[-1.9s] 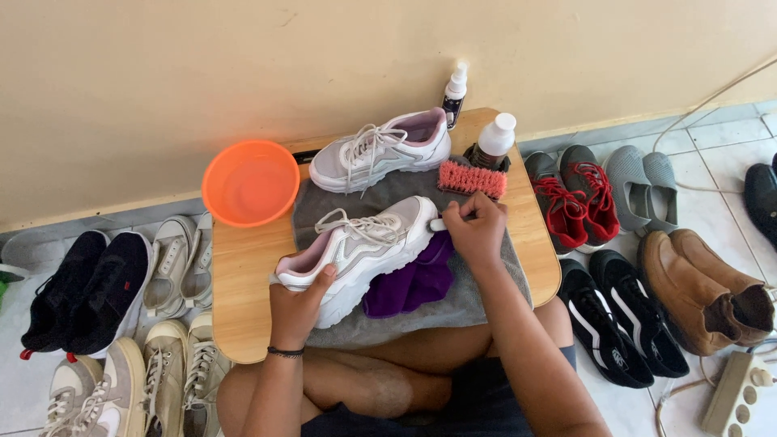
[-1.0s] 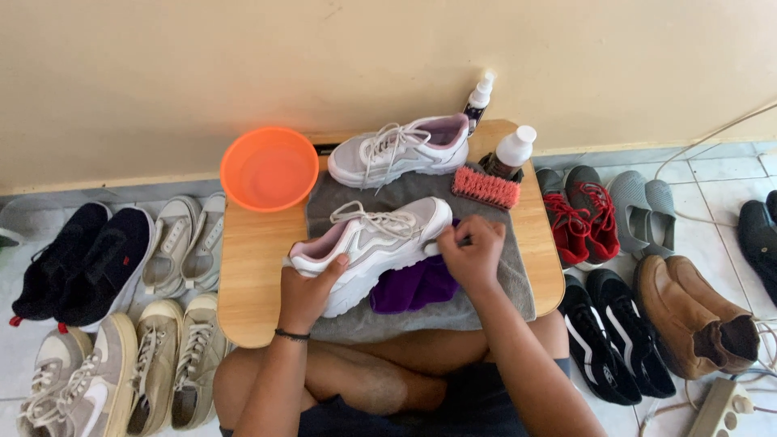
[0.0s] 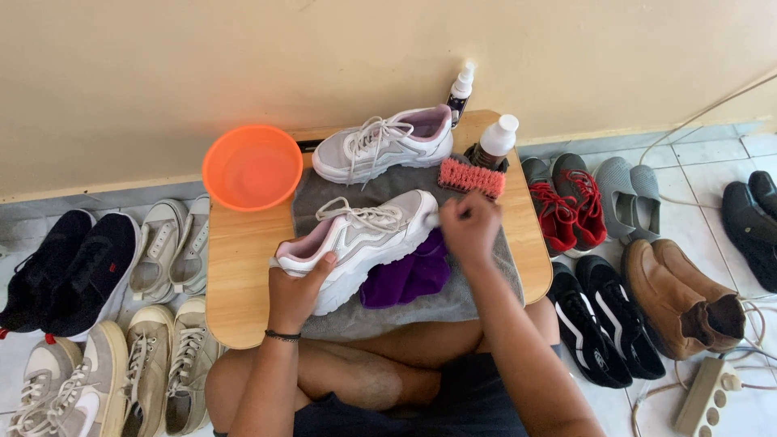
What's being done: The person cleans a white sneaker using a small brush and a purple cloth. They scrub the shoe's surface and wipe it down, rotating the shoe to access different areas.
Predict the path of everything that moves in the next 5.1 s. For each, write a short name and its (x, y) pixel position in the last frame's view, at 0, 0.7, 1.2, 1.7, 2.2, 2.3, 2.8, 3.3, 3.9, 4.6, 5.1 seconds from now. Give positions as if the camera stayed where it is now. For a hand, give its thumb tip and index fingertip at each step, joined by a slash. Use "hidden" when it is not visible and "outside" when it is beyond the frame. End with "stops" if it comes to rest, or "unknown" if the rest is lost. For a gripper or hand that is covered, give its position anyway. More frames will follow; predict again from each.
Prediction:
small gray-handled brush: (438, 218) (443, 215) (414, 248) (430, 230) (440, 216) (416, 241) (423, 243) (448, 213) (475, 221) (456, 215) (467, 220)
left hand: (346, 255)/(325, 240) (344, 256)/(325, 241) (346, 256)/(326, 241) (345, 256)/(326, 240) (344, 255)/(326, 241) (345, 254)/(329, 239) (344, 255)/(325, 240) (342, 253)/(328, 231) (333, 251)/(322, 233) (335, 247)/(323, 228) (329, 246)/(318, 234)
right hand: (452, 202)/(460, 218) (459, 200)/(465, 215) (424, 225)/(435, 242) (445, 211)/(454, 228) (456, 200)/(463, 215) (432, 221)/(439, 239) (432, 218)/(444, 236) (463, 198)/(473, 213) (475, 232)/(473, 229) (458, 220)/(457, 208) (469, 238)/(467, 202)

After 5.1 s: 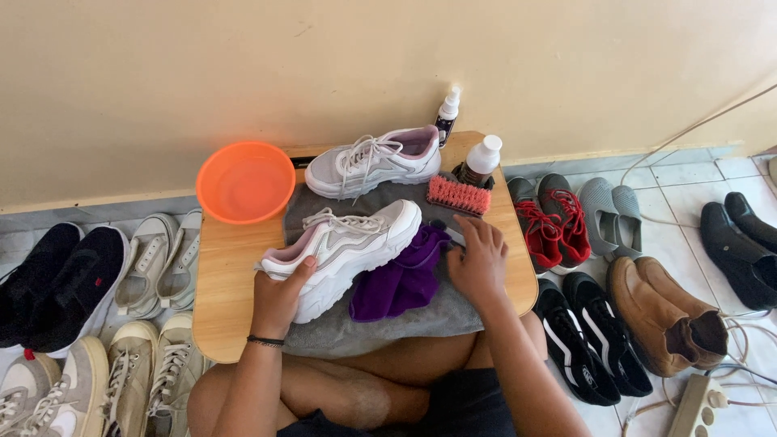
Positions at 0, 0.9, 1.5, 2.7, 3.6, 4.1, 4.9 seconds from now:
small gray-handled brush: (453, 235) (471, 241) (471, 241) (448, 234) (441, 242) (421, 246) (450, 223)
purple cloth: (398, 282) (411, 256) (410, 267) (413, 276) stops
left hand: (319, 259)/(308, 248) (327, 259)/(313, 247) (315, 248)/(309, 240) (307, 236)/(303, 229) (300, 233)/(300, 230) (302, 234)/(299, 228) (301, 239)/(306, 235)
right hand: (456, 253)/(454, 218) (418, 246)/(418, 232) (400, 315)/(402, 308) (450, 247)/(449, 240) (443, 252)/(454, 248) (422, 249)/(431, 243) (451, 227)/(461, 228)

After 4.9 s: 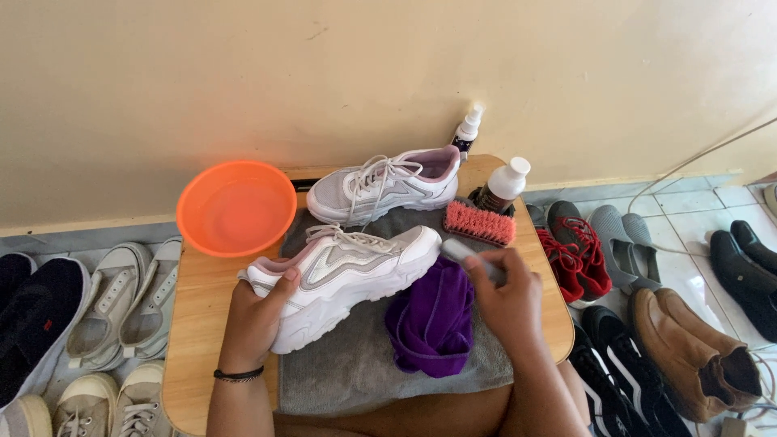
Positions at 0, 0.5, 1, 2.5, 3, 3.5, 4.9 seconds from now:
white sneaker with pink lining: (342, 278) (324, 284) (316, 287) (360, 292) (390, 270) (392, 257) (350, 274)
small gray-handled brush: (469, 257) (488, 281) stops
purple cloth: (431, 318) (424, 314) (476, 278) (431, 340) stops
left hand: (293, 274)/(298, 269) (267, 287)/(267, 277) (257, 309)/(243, 275) (312, 362)/(276, 300) (234, 310)/(293, 260) (322, 375)/(305, 325) (309, 310)/(321, 305)
right hand: (470, 262)/(481, 264) (404, 350)/(447, 267) (517, 279)/(518, 239) (466, 256)/(452, 231) (496, 238)/(486, 208) (481, 243)/(478, 213) (433, 276)/(445, 238)

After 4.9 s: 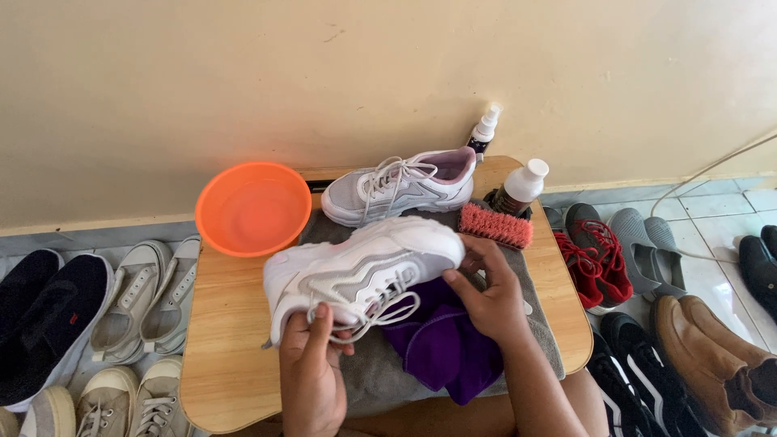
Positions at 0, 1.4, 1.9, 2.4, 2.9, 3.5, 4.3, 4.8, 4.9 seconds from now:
white sneaker with pink lining: (362, 274) (338, 301) (348, 308) (361, 318) (364, 318) (359, 314) (375, 325) (381, 326) (381, 325)
purple cloth: (443, 340) (496, 341) (476, 326) (482, 324) (486, 327) (476, 325) stops
left hand: (320, 310)/(332, 305) (356, 320)/(350, 311) (383, 331)/(376, 322) (414, 344)/(401, 334) (420, 346)/(404, 334) (409, 338)/(394, 323) (434, 354)/(416, 335) (441, 355)/(425, 333) (440, 355)/(429, 337)
right hand: (446, 277)/(458, 239) (517, 292)/(519, 277) (512, 283)/(492, 268) (437, 292)/(438, 270) (433, 310)/(423, 289) (452, 299)/(449, 280) (455, 285)/(459, 268) (496, 281)/(493, 279) (508, 276)/(507, 293)

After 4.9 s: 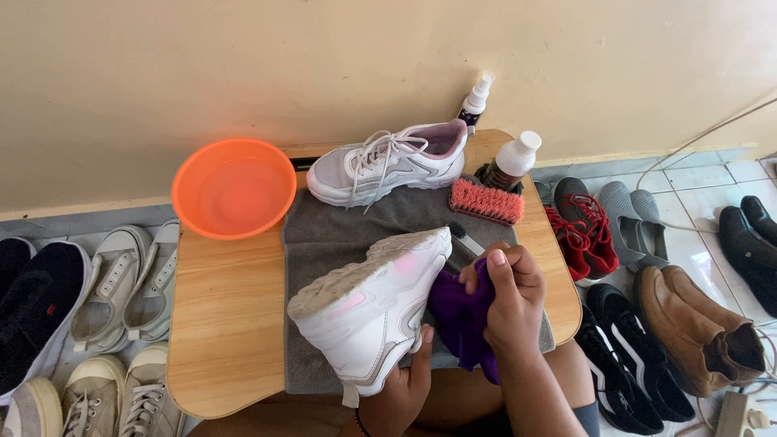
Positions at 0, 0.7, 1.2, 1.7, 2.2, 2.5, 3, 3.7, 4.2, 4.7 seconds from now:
purple cloth: (463, 310) (472, 322) (458, 312) (462, 309) (490, 312) (487, 310) (495, 316) (488, 315) (494, 316) (469, 321)
right hand: (498, 255)/(497, 272) (522, 249)/(510, 264) (448, 265)/(450, 248) (448, 264)/(445, 250) (423, 282)/(419, 268) (430, 268)/(426, 251) (413, 296)/(407, 278) (426, 279)/(426, 267) (421, 289)/(418, 272) (438, 264)/(438, 254)

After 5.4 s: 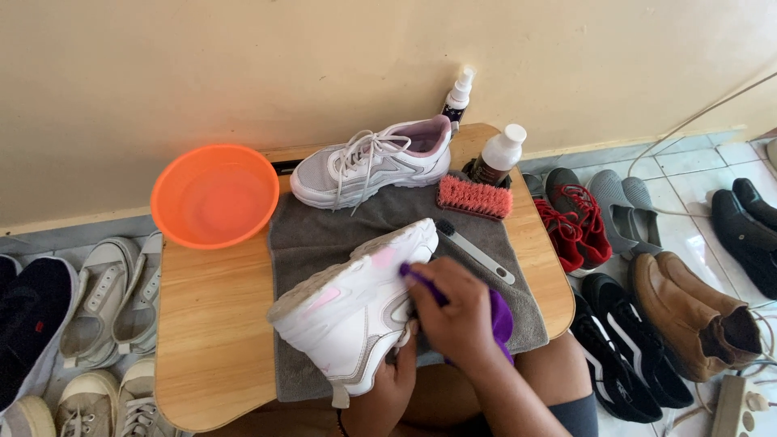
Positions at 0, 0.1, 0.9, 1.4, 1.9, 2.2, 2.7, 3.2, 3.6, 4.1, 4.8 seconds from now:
white sneaker with pink lining: (352, 307) (357, 308) (362, 313) (371, 314) (369, 317) (366, 312) stops
purple cloth: (483, 313) (458, 311) (461, 315) (462, 311) (461, 313) (457, 314) (453, 319) (481, 316) (487, 318) (485, 319) (476, 317)
left hand: (413, 333)/(399, 313) (420, 331)/(398, 315) (422, 337)/(408, 322) (425, 337)/(412, 320) (426, 338)/(414, 320) (425, 339)/(416, 320) (424, 337)/(411, 317) (418, 344)/(406, 320) (414, 349)/(405, 326) (420, 338)/(408, 318) (421, 337)/(411, 315)
right hand: (409, 283)/(404, 269) (430, 259)/(429, 249) (432, 266)/(432, 257) (445, 251)/(441, 247) (435, 265)/(437, 256) (437, 259)/(437, 251) (437, 260)/(434, 258) (422, 284)/(422, 277) (414, 294)/(415, 287) (413, 304)/(411, 294) (427, 277)/(429, 270)

